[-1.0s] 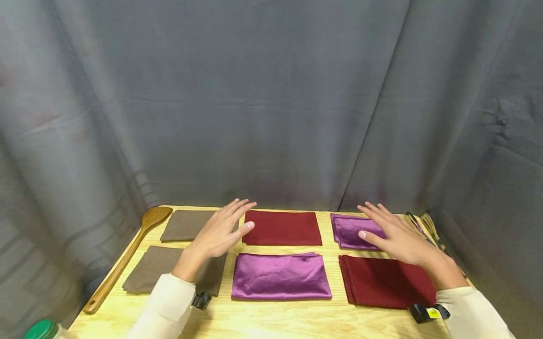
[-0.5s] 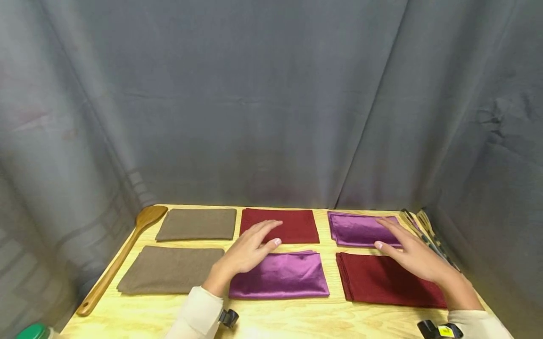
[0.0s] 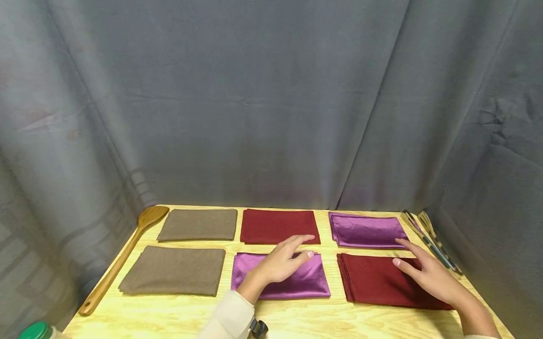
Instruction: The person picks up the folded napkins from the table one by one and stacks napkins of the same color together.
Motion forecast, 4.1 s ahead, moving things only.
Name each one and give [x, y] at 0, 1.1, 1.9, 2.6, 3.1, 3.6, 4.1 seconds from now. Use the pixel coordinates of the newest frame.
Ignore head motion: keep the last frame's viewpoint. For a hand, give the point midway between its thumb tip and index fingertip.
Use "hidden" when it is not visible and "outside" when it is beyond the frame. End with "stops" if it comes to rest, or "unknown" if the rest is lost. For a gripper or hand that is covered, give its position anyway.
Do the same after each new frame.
dark red folded napkin: [391, 281] [391, 281] [393, 280] [391, 284] [391, 287] [388, 285] [368, 261]
left hand: [319, 247] [355, 269] [359, 281] [367, 287] [366, 293] [361, 288] [335, 257]
right hand: [400, 252] [437, 269] [427, 274] [423, 275] [420, 277] [418, 277] [411, 260]

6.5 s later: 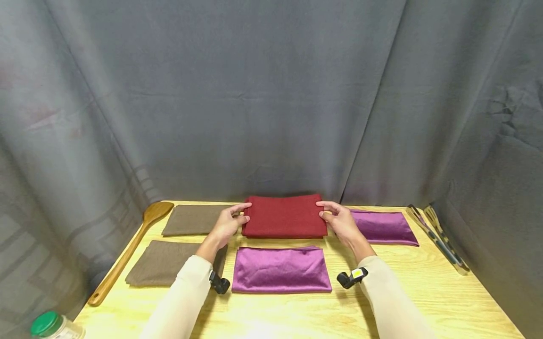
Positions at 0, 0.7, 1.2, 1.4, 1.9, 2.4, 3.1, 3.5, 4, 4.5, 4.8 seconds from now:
left hand: [252, 213] [251, 215] [251, 218] [251, 218] [246, 216] [241, 242] [243, 269] [248, 271] [256, 272] [257, 274] [258, 276]
right hand: [322, 210] [318, 214] [317, 217] [318, 217] [325, 216] [336, 232] [332, 261] [329, 262] [327, 264] [322, 268] [321, 273]

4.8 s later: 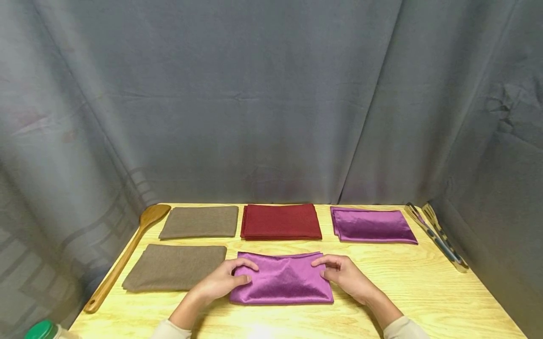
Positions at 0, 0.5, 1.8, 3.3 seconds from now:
purple satin folded napkin: [281, 279] [282, 280] [283, 276] [326, 234]
left hand: [257, 279] [255, 279] [249, 272] [289, 228]
right hand: [320, 274] [321, 273] [325, 273] [368, 225]

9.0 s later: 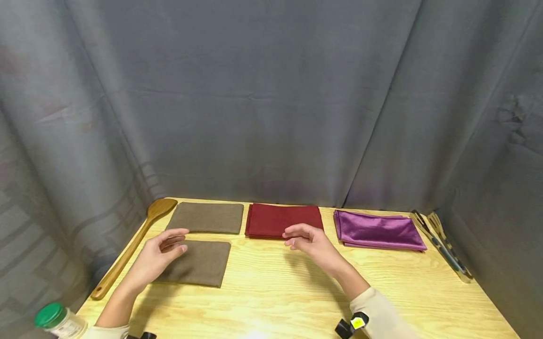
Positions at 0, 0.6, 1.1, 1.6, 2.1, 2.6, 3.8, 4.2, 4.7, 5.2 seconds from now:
gray-brown folded napkin: [187, 263] [187, 263] [187, 263] [187, 263] [183, 261] [183, 263] [187, 268] [188, 268] [199, 256] [208, 235]
left hand: [189, 239] [160, 249] [152, 252] [149, 254] [147, 254] [156, 254] [159, 263] [159, 262] [164, 250] [173, 227]
right hand: [292, 238] [257, 251] [241, 255] [232, 260] [227, 264] [225, 266] [225, 268] [228, 269] [237, 255] [247, 233]

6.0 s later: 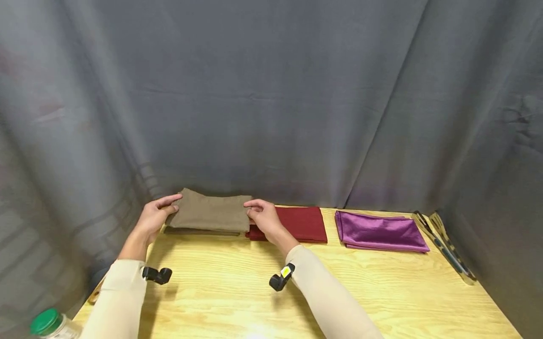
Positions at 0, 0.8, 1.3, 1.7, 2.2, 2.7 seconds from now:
left hand: [179, 202] [176, 202] [177, 209] [177, 214] [175, 215] unknown
right hand: [247, 210] [241, 209] [240, 214] stops

